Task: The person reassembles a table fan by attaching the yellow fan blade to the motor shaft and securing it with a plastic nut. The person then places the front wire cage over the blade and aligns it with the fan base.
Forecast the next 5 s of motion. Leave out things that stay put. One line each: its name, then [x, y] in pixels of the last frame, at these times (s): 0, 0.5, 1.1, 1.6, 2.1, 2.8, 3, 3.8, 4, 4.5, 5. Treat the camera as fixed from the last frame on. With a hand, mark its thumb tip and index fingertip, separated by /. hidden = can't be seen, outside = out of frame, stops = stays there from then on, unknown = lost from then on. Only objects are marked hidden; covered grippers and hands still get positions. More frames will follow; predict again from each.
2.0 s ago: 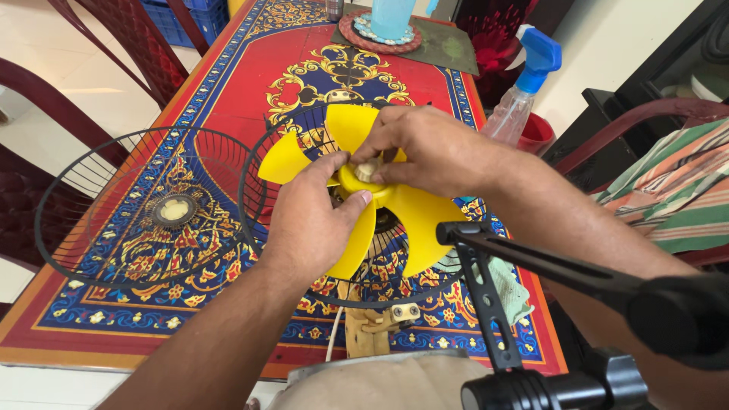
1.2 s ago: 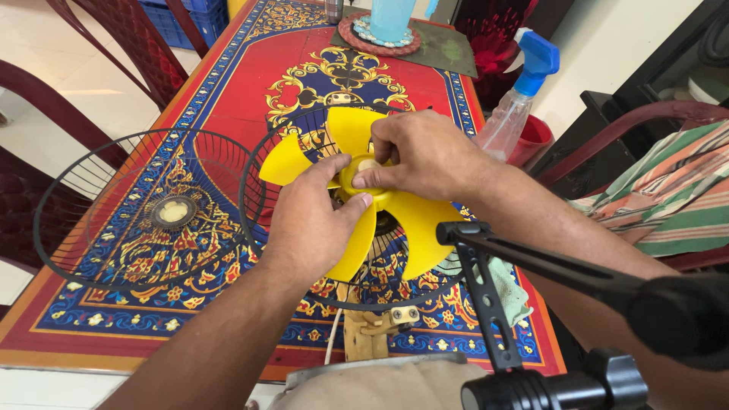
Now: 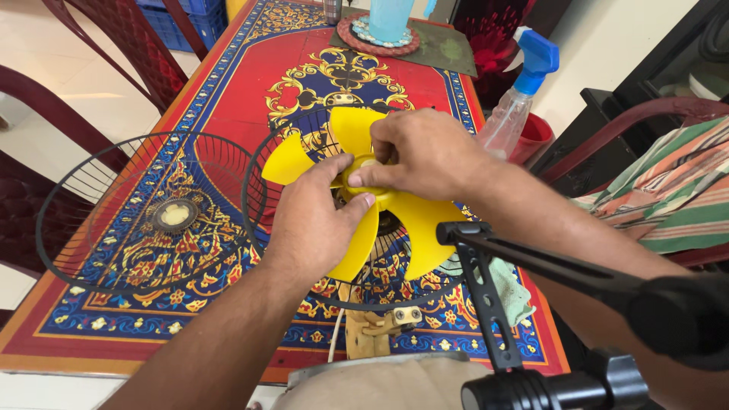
right hand: [361, 185]/[396, 160] [355, 182]/[397, 164] [357, 181]/[387, 158] [354, 179]/[390, 162] [361, 185]/[386, 162] [353, 185]/[396, 166] [365, 186]/[374, 151] [381, 186]/[366, 165] [365, 187]/[395, 167] [385, 188]/[372, 168] [375, 183]/[362, 148]

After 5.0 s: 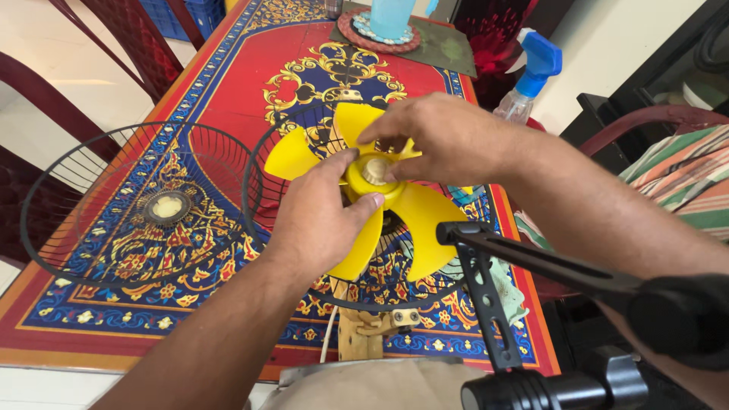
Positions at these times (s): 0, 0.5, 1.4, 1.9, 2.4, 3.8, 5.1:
left hand: [376, 199]/[354, 154] [375, 204]/[353, 163] [369, 184]/[358, 159] [356, 192]/[334, 168] [393, 170]/[378, 148] [377, 174]/[366, 161] [374, 175]/[367, 164]
right hand: [377, 180]/[363, 144] [355, 178]/[401, 165] [362, 186]/[398, 165] [365, 174]/[398, 158] [394, 180]/[389, 157] [423, 194]/[419, 203] [420, 162]/[396, 135]

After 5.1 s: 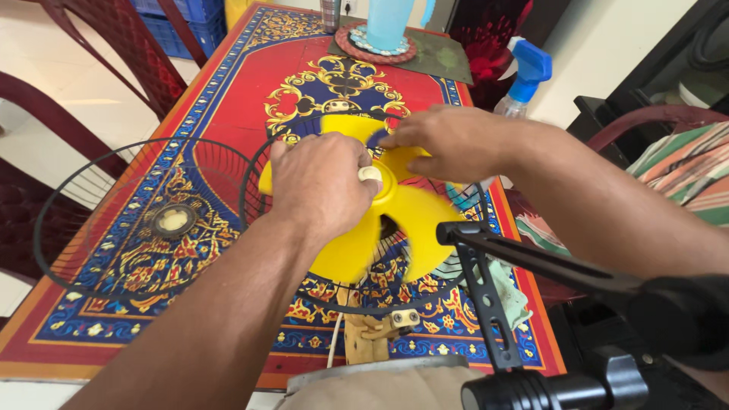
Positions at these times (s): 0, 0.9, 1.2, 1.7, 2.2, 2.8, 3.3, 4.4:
left hand: [372, 187]/[365, 176] [372, 185]/[360, 178] [370, 180]/[356, 180] [367, 184]/[353, 181] [376, 186]/[366, 168] [380, 188]/[332, 187] stops
right hand: [417, 172]/[393, 146] [405, 239]/[417, 215] [354, 274]/[361, 253] [400, 189]/[385, 145] [414, 235]/[399, 202] [417, 227]/[404, 191] [394, 248]/[393, 216] [414, 227]/[407, 188]

